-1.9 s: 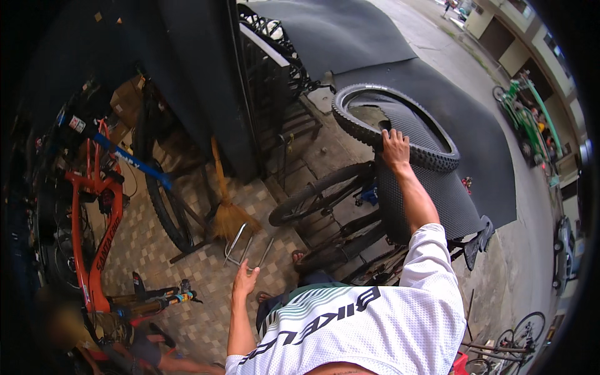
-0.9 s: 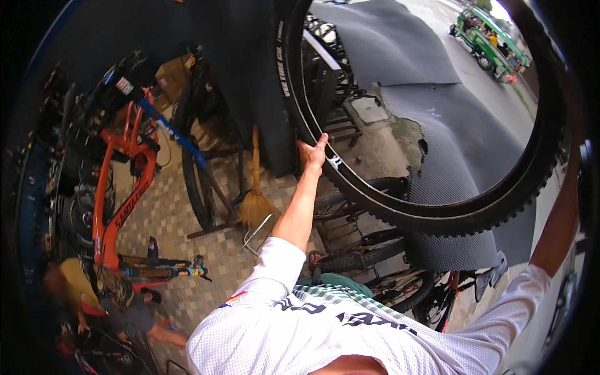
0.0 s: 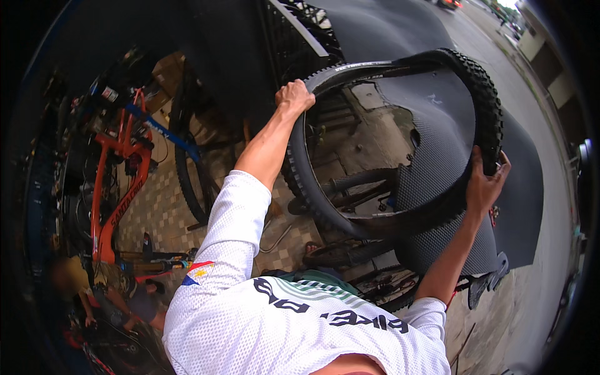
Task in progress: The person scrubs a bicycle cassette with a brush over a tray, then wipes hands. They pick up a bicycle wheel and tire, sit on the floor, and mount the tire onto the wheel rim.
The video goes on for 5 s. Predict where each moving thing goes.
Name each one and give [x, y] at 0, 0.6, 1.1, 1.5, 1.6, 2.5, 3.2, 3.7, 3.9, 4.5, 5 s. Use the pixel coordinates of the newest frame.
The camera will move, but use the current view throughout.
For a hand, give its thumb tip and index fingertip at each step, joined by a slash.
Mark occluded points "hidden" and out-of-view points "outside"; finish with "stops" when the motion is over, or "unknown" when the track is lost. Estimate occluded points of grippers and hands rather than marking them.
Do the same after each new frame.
black knobby bicycle tire with blue label: [394, 143] [422, 158] [348, 134] [251, 168] [244, 172] [232, 196] [403, 123] [420, 142] [423, 138] [416, 150] [320, 161]
left hand: [305, 96]/[296, 89] [324, 89]/[319, 79] [243, 165]/[237, 162] [212, 216]/[206, 216] [217, 220]/[209, 220] [225, 221]/[201, 226] [305, 112]/[289, 102] [333, 104]/[316, 90] [337, 98]/[317, 84] [322, 138]/[308, 124] [253, 193]/[234, 185]
right hand: [478, 146]/[496, 149] [502, 190]/[521, 196] [438, 149]/[482, 113] [290, 140]/[318, 81] [241, 173]/[260, 107] [189, 229]/[192, 150] [527, 114]/[541, 107] [515, 107]/[529, 100] [517, 108]/[531, 99] [511, 110]/[525, 97] [341, 84]/[354, 33]

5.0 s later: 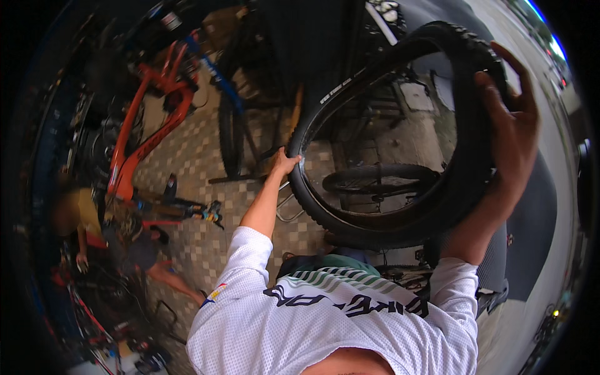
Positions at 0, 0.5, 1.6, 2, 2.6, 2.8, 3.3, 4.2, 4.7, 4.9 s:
black knobby bicycle tire with blue label: [398, 139] [228, 204] [218, 280] [184, 291] [122, 225] [113, 193] [116, 144] [139, 121] [135, 116] [131, 118]
black knobby bicycle tire with white lettering: [232, 117] [232, 117] [232, 117] [232, 117] [232, 117] [232, 117] [232, 117] [232, 117] [224, 131] [212, 134]
left hand: [303, 156]/[283, 144] [240, 240]/[231, 216] [217, 300]/[207, 280] [185, 308]/[177, 296] [119, 223]/[119, 221] [108, 189]/[111, 189] [112, 137]/[115, 136] [132, 119]/[132, 119] [127, 115]/[125, 115] [123, 116]/[122, 116]
right hand: [480, 80]/[492, 50] [227, 171]/[236, 149] [213, 235]/[215, 224] [178, 259]/[181, 249] [155, 219]/[161, 213] [156, 203]/[162, 199] [178, 174]/[187, 173] [220, 152]/[229, 149] [210, 142]/[221, 142] [196, 144]/[208, 142]

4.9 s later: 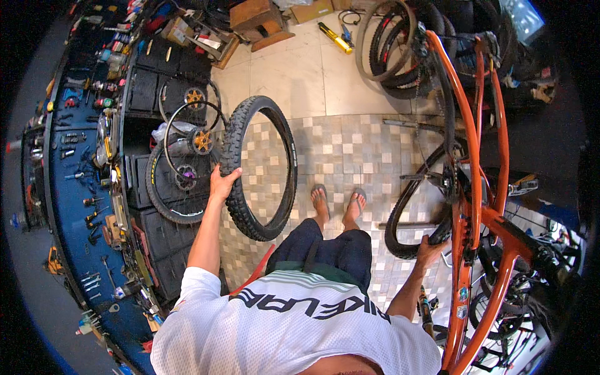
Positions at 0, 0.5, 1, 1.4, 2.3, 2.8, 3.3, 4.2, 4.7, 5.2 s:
black knobby bicycle tire with blue label: [260, 168] [241, 172] [219, 149] [206, 131] [204, 129] [211, 123] [234, 97] [270, 78] [253, 81] [214, 87]
black knobby bicycle tire with white lettering: [424, 199] [411, 238] [374, 189] [337, 101] [243, 35] [235, 51] [220, 51] [181, 38] [196, 49] [209, 51]
left hand: [242, 169]/[230, 161] [234, 167]/[226, 162] [214, 148]/[207, 148] [206, 134]/[199, 138] [209, 134]/[200, 137] [224, 129]/[210, 136] [246, 95]/[237, 107] [292, 69]/[284, 84] [266, 77]/[258, 89] [221, 84]/[216, 89]
right hand: [428, 236]/[447, 237] [405, 261]/[426, 260] [361, 207]/[379, 196] [318, 99]/[329, 75] [220, 11]/[209, 7] [214, 27]/[203, 30] [201, 36]/[192, 40] [156, 27]/[142, 38] [177, 31]/[166, 43] [193, 31]/[184, 40]

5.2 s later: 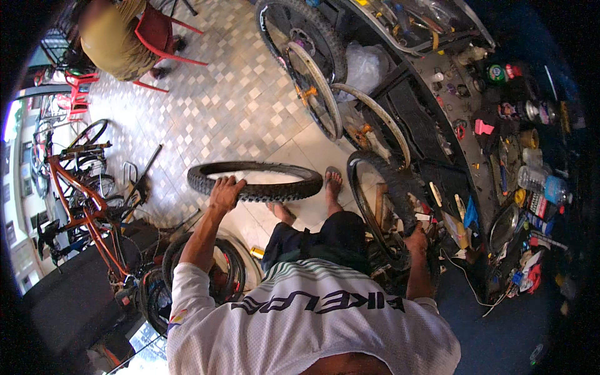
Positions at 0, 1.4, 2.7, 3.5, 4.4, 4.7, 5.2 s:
black knobby bicycle tire with blue label: [255, 182] [286, 160] [290, 185] [283, 148] [274, 183] [291, 197] [327, 185]
bare bicycle wheel with gold hub and cassette: [312, 91] [312, 91] [191, 100] [228, 198] [272, 221] [273, 222] [272, 216]
left hand: [234, 192]/[243, 182] [260, 168]/[267, 151] [176, 108]/[167, 100] [233, 218]/[226, 212] [284, 233]/[274, 230] [284, 234]/[271, 231] [278, 228]/[267, 225]
right hand: [404, 239]/[421, 222] [326, 208]/[330, 185] [322, 217]/[327, 200] [287, 128]/[298, 108] [303, 180]/[319, 151] [321, 196]/[339, 173] [357, 203]/[369, 192]

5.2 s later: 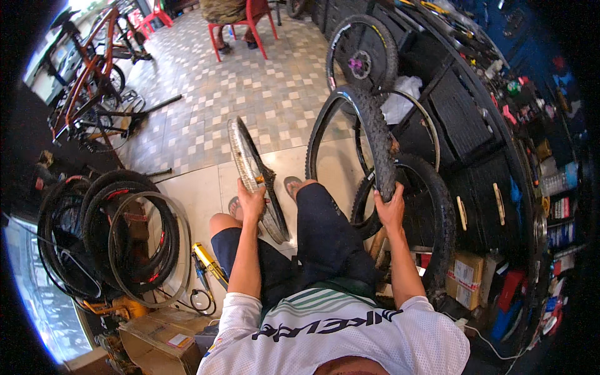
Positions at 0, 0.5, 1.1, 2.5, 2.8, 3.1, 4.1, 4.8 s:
black knobby bicycle tire with blue label: [350, 155] [361, 163] [349, 173] [351, 185] [325, 148] [293, 97] [280, 163] [265, 116]
bare bicycle wheel with gold hub and cassette: [259, 180] [261, 176] [257, 182] [255, 182] [250, 187] [251, 186] [246, 187] [245, 187]
left hand: [262, 188]/[252, 178] [262, 183]/[251, 172] [258, 190]/[246, 180] [264, 193]/[254, 182] [261, 197]/[250, 184] [263, 196]/[253, 185] [252, 202]/[239, 191] [253, 201]/[237, 190]
right hand: [378, 191]/[395, 181] [381, 208]/[394, 196] [379, 209]/[397, 196] [351, 143]/[362, 120] [316, 90]/[325, 63] [302, 48]/[321, 18] [276, 124]/[309, 97] [272, 86]/[289, 64]

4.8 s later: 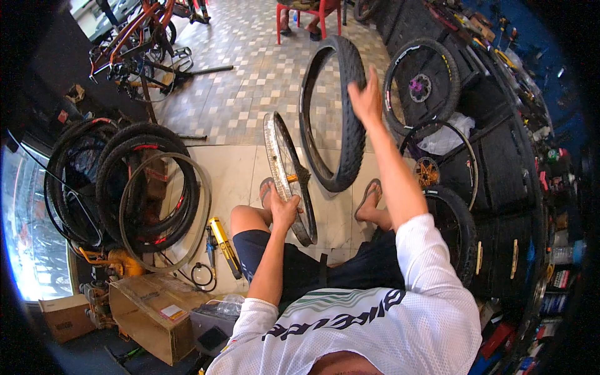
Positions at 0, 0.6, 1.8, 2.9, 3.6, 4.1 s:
black knobby bicycle tire with blue label: [333, 114] [350, 190] hidden [337, 161] [339, 162] [342, 161]
bare bicycle wheel with gold hub and cassette: [290, 178] [288, 179] [300, 180] [299, 180] [300, 180] [307, 179]
left hand: [296, 196]/[280, 180] [293, 199]/[281, 183] [302, 201]/[288, 182] [301, 201]/[289, 183] [302, 199]/[294, 185] [313, 199]/[306, 186]
right hand: [348, 88]/[370, 71] [362, 118]/[385, 111] unknown

